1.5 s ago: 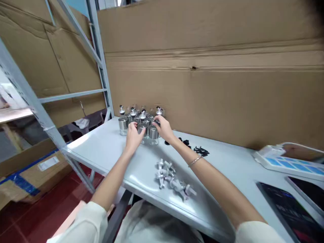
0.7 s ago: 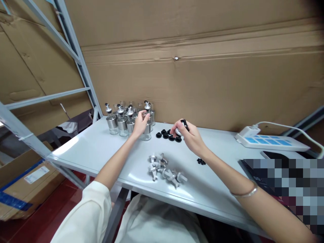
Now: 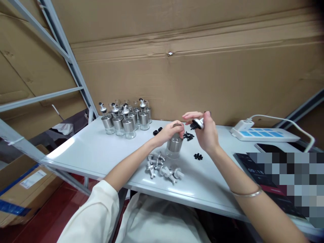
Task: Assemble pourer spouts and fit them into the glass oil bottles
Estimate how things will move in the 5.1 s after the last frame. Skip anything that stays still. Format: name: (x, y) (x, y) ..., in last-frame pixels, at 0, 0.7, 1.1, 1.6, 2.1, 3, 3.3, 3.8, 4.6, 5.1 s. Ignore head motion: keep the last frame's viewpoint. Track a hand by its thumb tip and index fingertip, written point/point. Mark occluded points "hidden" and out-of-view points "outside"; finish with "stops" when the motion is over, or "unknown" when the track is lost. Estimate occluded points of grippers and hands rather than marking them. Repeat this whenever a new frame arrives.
glass oil bottle with steel sleeve: (175, 144) (184, 155) (183, 155) (184, 155) (183, 155) (184, 157) (183, 157) (184, 157) (184, 156) (174, 145)
assembled silver and black pourer: (199, 123) (193, 128) (192, 130) (193, 132) (193, 131) (193, 132) (192, 133) (190, 134) (190, 134) (178, 125)
left hand: (187, 127)/(182, 129) (201, 149)/(194, 141) (200, 149)/(195, 141) (190, 125)/(196, 141) (191, 128)/(194, 138) (191, 137)/(194, 138) (188, 140)/(190, 139) (186, 141)/(195, 138) (184, 139)/(185, 137) (178, 128)/(179, 130)
right hand: (207, 109)/(187, 120) (194, 116)/(185, 130) (190, 119)/(185, 134) (184, 123)/(183, 133) (182, 125)/(177, 130) (181, 130)/(178, 137) (180, 131)/(177, 138) (180, 133)/(179, 140) (183, 132)/(179, 139) (186, 132)/(184, 121)

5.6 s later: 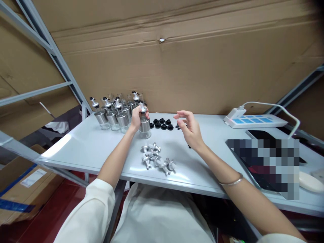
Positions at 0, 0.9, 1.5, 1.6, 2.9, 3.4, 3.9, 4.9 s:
glass oil bottle with steel sleeve: (145, 126) (136, 120) stops
assembled silver and black pourer: (143, 108) (132, 102) stops
left hand: (142, 104)/(146, 111) (133, 103)/(131, 98) (157, 130)/(162, 129) (158, 138)/(163, 137) (156, 139)/(160, 139) (160, 136)/(164, 136) (164, 131)/(164, 129) (167, 134)/(165, 135)
right hand: (178, 119)/(177, 114) (179, 118)/(178, 114) (173, 122)/(171, 121) (173, 123)/(171, 122) (172, 126)/(170, 127) (168, 131)/(168, 137) (168, 132)/(167, 136) (180, 125)/(178, 129)

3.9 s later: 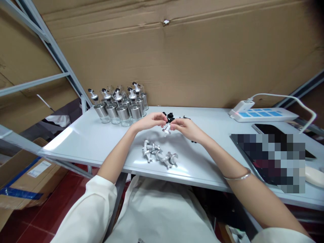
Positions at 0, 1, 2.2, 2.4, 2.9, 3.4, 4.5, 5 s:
tiny black spout cap: hidden hidden hidden (192, 131) (189, 131) (185, 132) (179, 131) (172, 128)
left hand: (166, 124)/(167, 123) (169, 128)/(167, 129) (169, 127)/(167, 129) (169, 128)/(168, 129) (169, 128)/(167, 129) (168, 128)/(167, 129) stops
right hand: (171, 126)/(169, 129) (182, 119)/(181, 122) (193, 136)/(192, 134) (192, 133)/(193, 133) (188, 133)/(192, 134) (188, 134)/(189, 135) (181, 131)/(178, 133) (172, 130)/(173, 129)

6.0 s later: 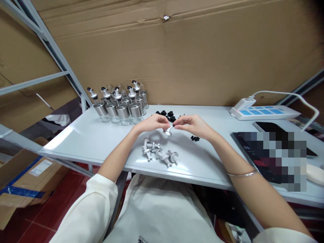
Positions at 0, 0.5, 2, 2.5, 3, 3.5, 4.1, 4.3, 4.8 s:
silver pourer spout body: (169, 130) (169, 130) (172, 127) (171, 128) (173, 123) (181, 112) (180, 111) (180, 111) (181, 114)
round black pourer stopper: hidden hidden hidden hidden hidden hidden (154, 118) (153, 118) (163, 114)
left hand: (171, 128)/(169, 130) (172, 128)/(170, 130) (173, 126)/(173, 127) (174, 128)/(171, 129) (174, 119)/(172, 122) (155, 120)/(160, 112) (150, 119)/(157, 110) (149, 120)/(158, 111) (165, 115)/(165, 112)
right hand: (173, 127)/(173, 127) (174, 127)/(174, 129) (174, 125)/(176, 125) (173, 125)/(175, 127) (174, 119)/(177, 122) (184, 108)/(186, 113) (180, 112)/(189, 114) (182, 112)/(191, 112) (182, 113)/(184, 112)

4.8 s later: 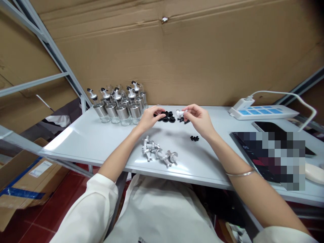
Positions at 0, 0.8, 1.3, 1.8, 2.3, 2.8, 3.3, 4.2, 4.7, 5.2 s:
silver pourer spout body: (180, 114) (176, 116) (177, 115) (177, 117) (176, 118) (175, 119) (175, 119) (175, 120) hidden hidden
round black pourer stopper: (163, 114) (169, 115) (172, 115) (172, 117) (171, 118) (171, 119) (171, 119) (172, 119) (175, 119) (174, 117)
left hand: (165, 115)/(165, 113) (170, 112)/(164, 114) (172, 117)/(168, 112) (172, 120)/(171, 114) (172, 123)/(170, 116) (172, 124)/(170, 117) (173, 124)/(171, 118) (178, 125)/(169, 120) (174, 121)/(170, 117) (174, 119)/(170, 115)
right hand: (182, 113)/(183, 113) (178, 116)/(182, 115) (178, 115)/(180, 114) (176, 118)/(178, 117) (174, 119)/(178, 121) (175, 121)/(177, 122) (174, 120)/(177, 122) (175, 120)/(176, 119) (179, 119)/(177, 118) (175, 118)/(176, 115)

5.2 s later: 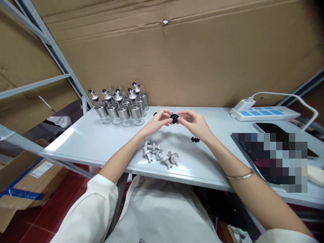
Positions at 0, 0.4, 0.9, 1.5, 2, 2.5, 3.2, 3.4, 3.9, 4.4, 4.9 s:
left hand: (174, 120)/(171, 116) (175, 122)/(171, 116) (176, 123)/(172, 119) (177, 127)/(171, 123) (177, 128)/(171, 124) (174, 129)/(171, 124) (177, 124)/(170, 121) (176, 122)/(170, 121) (178, 121)/(170, 122) (178, 124)/(172, 121) (176, 127)/(175, 119)
right hand: (176, 119)/(177, 116) (174, 121)/(174, 116) (173, 123)/(173, 118) (174, 127)/(177, 124) (176, 129)/(179, 125) (176, 129)/(179, 126) (174, 126)/(177, 123) (172, 126)/(176, 122) (173, 127)/(177, 124) (172, 126)/(177, 123) (174, 126)/(180, 123)

